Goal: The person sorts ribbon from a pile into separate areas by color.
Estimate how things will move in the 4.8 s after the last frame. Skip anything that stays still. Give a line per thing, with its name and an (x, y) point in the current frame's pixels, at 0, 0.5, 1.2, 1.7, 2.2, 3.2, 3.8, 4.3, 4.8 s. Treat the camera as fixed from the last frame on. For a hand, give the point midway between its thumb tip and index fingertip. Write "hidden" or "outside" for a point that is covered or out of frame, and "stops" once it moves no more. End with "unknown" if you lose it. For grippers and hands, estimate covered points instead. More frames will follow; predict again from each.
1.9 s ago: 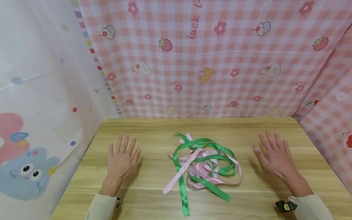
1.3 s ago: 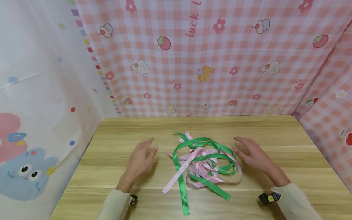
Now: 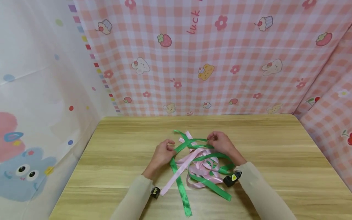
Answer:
green satin ribbon: (193, 141) (191, 139) (197, 145) (193, 143) (198, 131) (195, 120) (196, 122) stops
left hand: (175, 146) (171, 141) (169, 139) (143, 138) (130, 126) (141, 119) (144, 121) (144, 122) (142, 120)
right hand: (206, 139) (210, 135) (218, 137) (242, 133) (257, 127) (245, 117) (245, 118) (246, 119) (247, 120)

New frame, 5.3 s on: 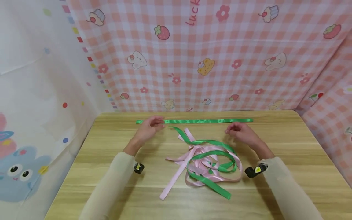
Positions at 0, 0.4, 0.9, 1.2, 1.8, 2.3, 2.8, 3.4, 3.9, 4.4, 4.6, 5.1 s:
green satin ribbon: (219, 144) (219, 144) (201, 143) (199, 150) (204, 151) (211, 144) (210, 140) (201, 135) (195, 136) (197, 130) (198, 126) (197, 126)
left hand: (164, 122) (184, 132) (194, 141) (193, 148) (186, 149) (176, 144) (170, 139) (142, 135) (130, 136) (129, 129) (133, 125) (137, 123)
right hand: (223, 130) (206, 136) (198, 138) (199, 145) (202, 146) (212, 140) (214, 135) (245, 128) (264, 126) (263, 121) (261, 118) (256, 120)

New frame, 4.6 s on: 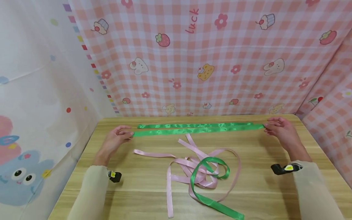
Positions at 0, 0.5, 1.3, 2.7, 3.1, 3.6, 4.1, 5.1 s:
green satin ribbon: (198, 166) (198, 166) (198, 166) (198, 166) (198, 166) (197, 167) (199, 159) (194, 165)
left hand: (134, 129) (139, 127) (137, 127) (178, 144) (193, 162) (195, 166) (186, 157) (160, 150)
right hand: (261, 121) (256, 124) (255, 125) (218, 151) (218, 161) (216, 161) (216, 157) (230, 152)

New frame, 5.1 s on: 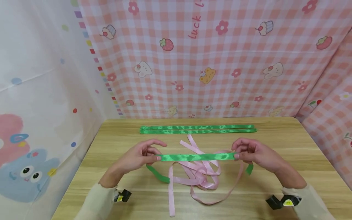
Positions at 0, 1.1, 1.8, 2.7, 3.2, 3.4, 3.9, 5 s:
green satin ribbon: (198, 157) (198, 156) (197, 134) stops
left hand: (163, 150) (133, 147) (136, 132) (140, 133) (139, 133) (139, 133) (138, 131) (183, 157)
right hand: (231, 152) (258, 150) (254, 129) (253, 130) (253, 131) (253, 131) (253, 131) (201, 163)

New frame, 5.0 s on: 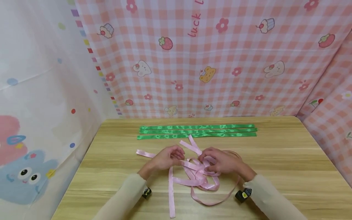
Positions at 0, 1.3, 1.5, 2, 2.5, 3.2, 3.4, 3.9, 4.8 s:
pink satin ribbon: (189, 164) (191, 176) (195, 177) (198, 169) (198, 160) (199, 152) (198, 150) (198, 144) (198, 152)
pink satin ribbon: (201, 179) (200, 198) stops
pink satin ribbon: (227, 198) (232, 208) stops
pink satin ribbon: (215, 188) (216, 219) stops
left hand: (183, 157) (186, 169) (190, 169) (181, 163) (156, 157) (132, 148) (126, 144) (125, 142) (128, 149)
right hand: (201, 163) (204, 179) (198, 174) (216, 161) (242, 151) (265, 146) (269, 145) (269, 140) (265, 145)

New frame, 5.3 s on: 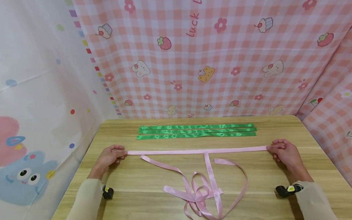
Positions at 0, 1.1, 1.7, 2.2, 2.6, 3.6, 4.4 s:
pink satin ribbon: (199, 197) (199, 197) (191, 194) (191, 190) (198, 178) (197, 165) (198, 157)
left hand: (128, 148) (167, 156) (179, 171) (182, 166) (174, 160) (161, 154) (142, 151)
right hand: (264, 143) (214, 157) (191, 170) (187, 177) (200, 176) (227, 164) (253, 151)

